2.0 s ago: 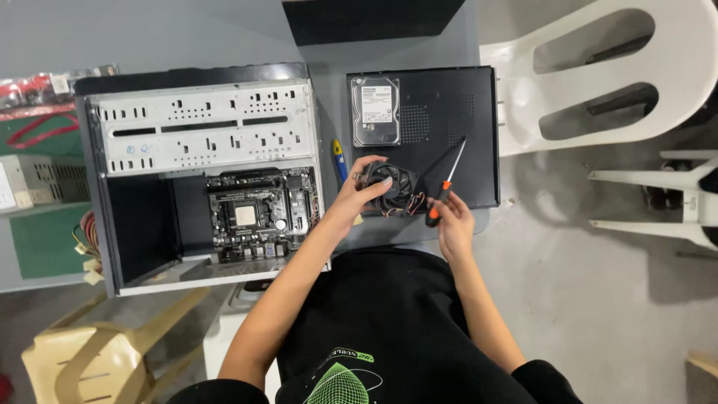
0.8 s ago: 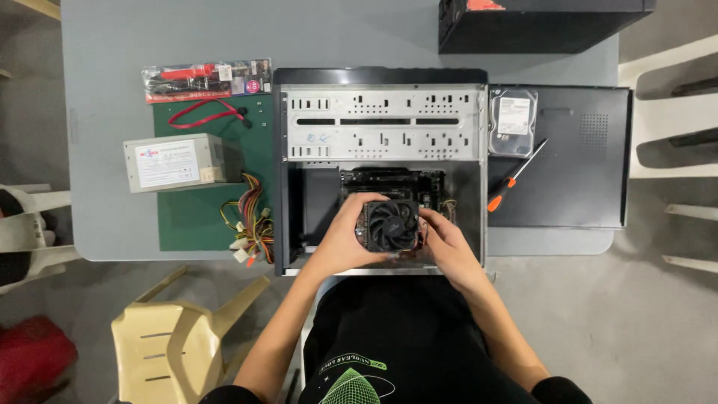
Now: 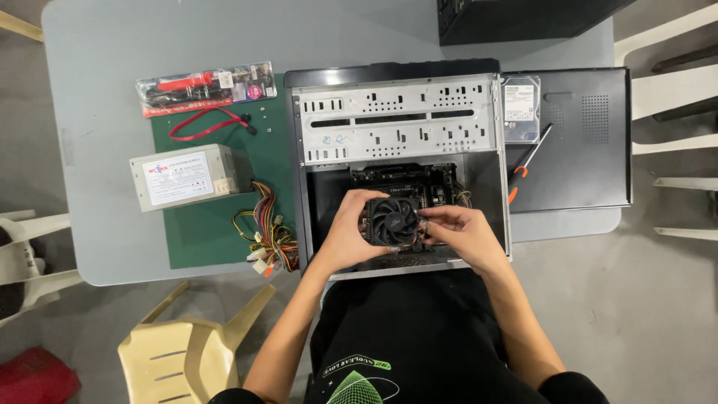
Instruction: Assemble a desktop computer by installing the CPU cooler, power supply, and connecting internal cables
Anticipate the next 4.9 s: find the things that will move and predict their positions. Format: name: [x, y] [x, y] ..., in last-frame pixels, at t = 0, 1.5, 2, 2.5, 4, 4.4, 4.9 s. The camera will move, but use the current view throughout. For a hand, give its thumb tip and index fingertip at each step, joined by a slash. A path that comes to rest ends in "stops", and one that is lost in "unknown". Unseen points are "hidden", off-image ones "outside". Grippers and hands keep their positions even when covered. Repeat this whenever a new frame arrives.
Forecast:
black CPU cooler fan: [393, 221] [399, 220] [393, 206] [392, 198] [394, 199] [398, 207] [396, 210]
left hand: [395, 246]/[388, 195] [400, 245]/[388, 205] [394, 229]/[379, 195] [400, 220]/[376, 188] [391, 221]/[380, 184] [393, 228]/[386, 191] [390, 231]/[385, 196]
right hand: [424, 228]/[423, 211] [415, 230]/[418, 216] [429, 216]/[432, 207] [419, 227]/[418, 220] [421, 207]/[418, 189] [421, 209]/[418, 201] [416, 214]/[415, 208]

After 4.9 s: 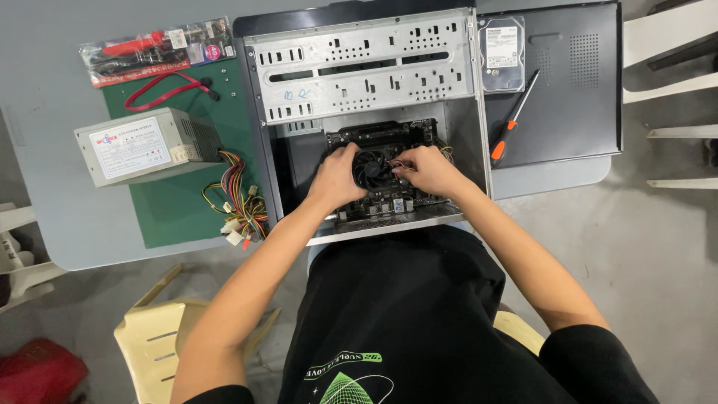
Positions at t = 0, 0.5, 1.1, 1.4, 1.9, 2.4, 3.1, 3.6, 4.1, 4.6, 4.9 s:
left hand: [367, 192]/[360, 155] [368, 200]/[357, 154] [364, 198]/[358, 156] [364, 206]/[358, 155] [332, 182]/[338, 158] [335, 178]/[344, 172] [338, 172]/[343, 166] [342, 176]/[342, 165] [344, 178]/[342, 167] [345, 170]/[341, 164] [347, 172]/[344, 163]
right hand: [394, 172]/[393, 167] [396, 171]/[392, 164] [396, 174]/[399, 171] [399, 169]/[402, 169] [399, 166]/[403, 175] [396, 171]/[397, 176] [394, 191]/[398, 170] [397, 190]/[404, 177] [394, 193]/[399, 168] [401, 188]/[394, 158] [401, 189]/[394, 161]

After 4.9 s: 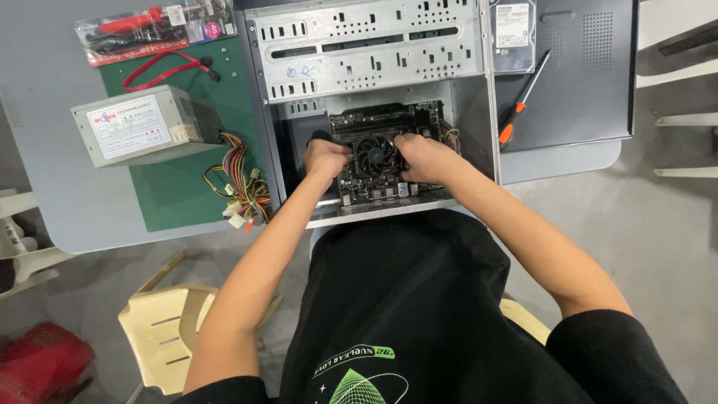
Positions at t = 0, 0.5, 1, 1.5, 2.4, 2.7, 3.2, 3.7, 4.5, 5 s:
left hand: [350, 157]/[347, 148] [348, 155]/[345, 152] [342, 156]/[345, 149] [344, 158]/[344, 153] [348, 154]/[352, 144] [371, 143]/[377, 136] [393, 167]/[385, 170] [397, 163]/[390, 164] stops
right hand: [405, 174]/[399, 145] [404, 172]/[403, 150] [404, 167]/[402, 147] [411, 160]/[406, 148] [397, 145]/[405, 143] [400, 141]/[410, 142] [406, 189]/[408, 185] [403, 186]/[400, 186] [404, 176]/[415, 180] [404, 177]/[409, 183]

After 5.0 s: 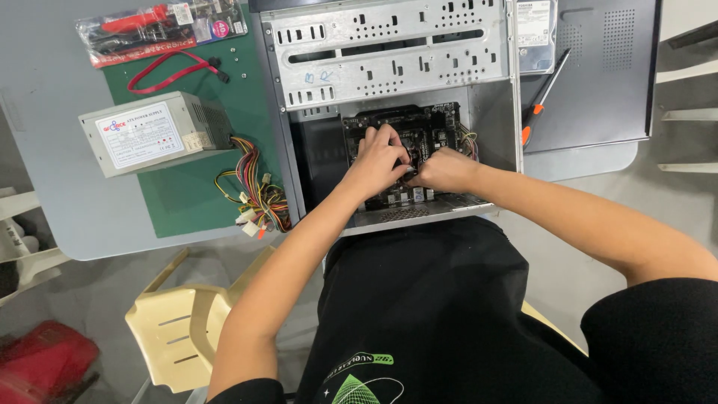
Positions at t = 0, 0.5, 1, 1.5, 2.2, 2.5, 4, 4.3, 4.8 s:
left hand: [407, 167]/[403, 166] [406, 164]/[402, 164] [406, 165]/[401, 165] [407, 165]/[402, 166] [406, 168]/[400, 168] [407, 171]/[400, 170] [300, 168]/[263, 140] [286, 166]/[267, 131] [282, 151]/[266, 125]
right hand: [420, 180]/[424, 186] [421, 180]/[419, 185] [417, 181]/[420, 184] [418, 183]/[418, 185] [417, 183]/[425, 185] [419, 181]/[429, 187] [500, 147]/[529, 119] [508, 147]/[516, 129] [506, 149]/[513, 134]

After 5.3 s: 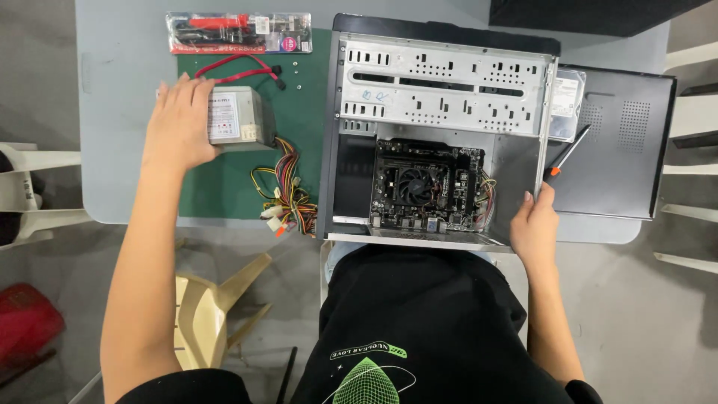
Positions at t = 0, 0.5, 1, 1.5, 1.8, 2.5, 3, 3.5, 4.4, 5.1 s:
grey power supply with coloured cables: [219, 116] [197, 140] [171, 159] [131, 190] [314, 189] [389, 193] [411, 160] [419, 161] [380, 174] [363, 168]
left hand: [215, 141]/[212, 82] [191, 168]/[171, 115] unknown
right hand: [530, 198]/[534, 186] [532, 197]/[535, 185] [507, 190]/[546, 171] [468, 223]/[536, 164] [660, 191]/[703, 200] [532, 186]/[520, 185] [478, 192]/[482, 224] [469, 179]/[462, 193] [446, 165]/[458, 170] [429, 148]/[453, 143]

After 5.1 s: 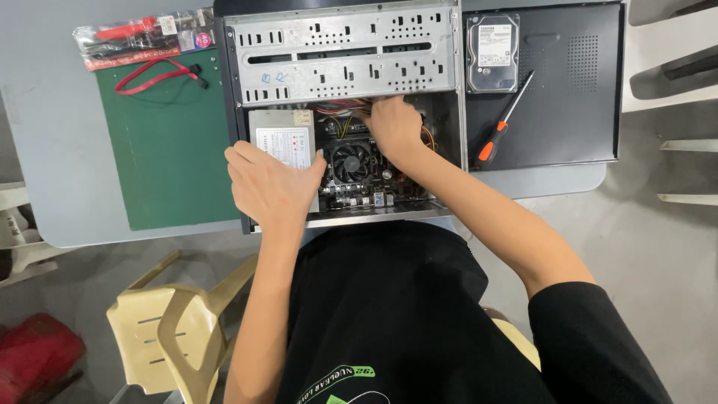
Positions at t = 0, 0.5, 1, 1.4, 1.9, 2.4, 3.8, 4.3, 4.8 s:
open desktop computer case: [342, 108] [342, 108] [342, 108] [342, 108] [350, 103] [349, 104] [354, 106] [360, 104] [359, 103]
grey power supply with coloured cables: [283, 151] [284, 148] [287, 152] [281, 164] [275, 174] [276, 175] [282, 179] [293, 187] [286, 181]
left hand: [313, 158]/[259, 152] [313, 150]/[265, 152] [298, 159]/[271, 158] [248, 169]/[241, 166] [250, 181]/[247, 175] [249, 181]/[243, 176] [254, 136]/[260, 137] [315, 150]/[293, 144] [306, 151]/[296, 135]
right hand: [362, 121]/[386, 111] [333, 135]/[350, 112] [285, 136]/[291, 113] [280, 135]/[285, 116] [271, 139]/[270, 130] [262, 132]/[268, 135] [401, 216]/[391, 215] [381, 224]/[384, 217] [386, 217]/[388, 216]

